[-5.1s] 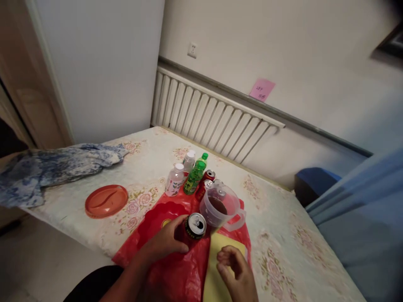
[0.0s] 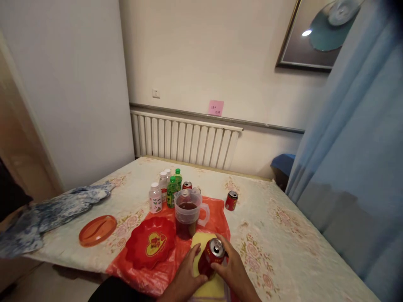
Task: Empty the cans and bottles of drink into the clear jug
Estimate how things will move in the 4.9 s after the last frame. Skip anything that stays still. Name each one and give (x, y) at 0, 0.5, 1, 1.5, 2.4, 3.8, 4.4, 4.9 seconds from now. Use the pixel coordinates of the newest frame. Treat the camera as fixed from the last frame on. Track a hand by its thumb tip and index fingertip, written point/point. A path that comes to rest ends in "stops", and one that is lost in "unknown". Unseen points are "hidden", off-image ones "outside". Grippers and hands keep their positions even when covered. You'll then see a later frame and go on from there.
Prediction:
red can with silver top: (211, 257) (201, 266) (203, 264) (204, 267) (202, 268) (202, 272) stops
left hand: (202, 281)/(201, 244) (198, 295)/(205, 252) (201, 291)/(202, 250) (203, 292)/(203, 251) (206, 295)/(202, 251) (201, 290)/(202, 255) (203, 290)/(202, 254) (203, 293)/(201, 253)
right hand: (217, 266)/(215, 234) (209, 281)/(204, 241) (209, 279)/(207, 245) (208, 281)/(207, 249) (207, 282)/(205, 250) (215, 266)/(212, 270) (216, 269)/(212, 272) (215, 270)/(213, 257)

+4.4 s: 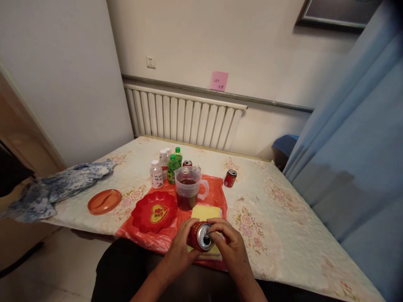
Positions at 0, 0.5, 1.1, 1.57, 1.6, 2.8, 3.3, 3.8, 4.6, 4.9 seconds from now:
red can with silver top: (201, 236) (201, 235) (198, 233) (199, 234) (199, 234) (157, 189) stops
left hand: (200, 248)/(200, 222) (201, 250)/(200, 221) (203, 250)/(197, 219) (205, 253)/(199, 220) (206, 254)/(199, 220) (159, 195)/(155, 183) (158, 192)/(157, 180) (155, 194)/(156, 181) (157, 197)/(157, 181) (155, 198)/(157, 181)
right hand: (212, 233)/(209, 235) (212, 234)/(210, 224) (206, 245)/(208, 218) (205, 248)/(208, 219) (204, 248)/(207, 219) (206, 195)/(209, 193) (204, 181)/(199, 191) (198, 178)/(201, 188) (193, 167)/(200, 179) (188, 167)/(196, 178)

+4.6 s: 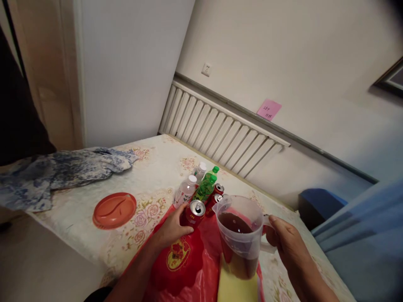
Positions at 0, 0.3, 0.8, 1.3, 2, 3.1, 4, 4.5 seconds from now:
right hand: (268, 214)/(273, 235) (263, 213)/(269, 233) (256, 213)/(265, 232) (250, 211)/(260, 230) (248, 210)/(259, 228) stops

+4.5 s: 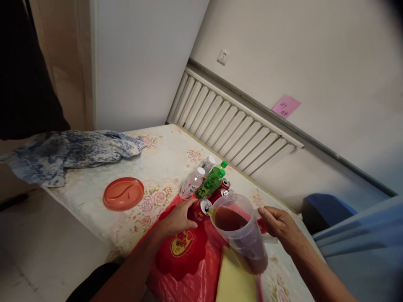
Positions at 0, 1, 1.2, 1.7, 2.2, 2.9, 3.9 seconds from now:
clear plastic jug: (241, 232) (241, 232) (241, 232) (241, 232) (240, 233) (239, 224) (233, 221)
right hand: (257, 208)/(271, 224) (257, 208)/(269, 226) (256, 209)/(269, 225) (256, 209)/(269, 225) (255, 210)/(268, 226) (273, 212)/(276, 232) (278, 239)/(272, 242)

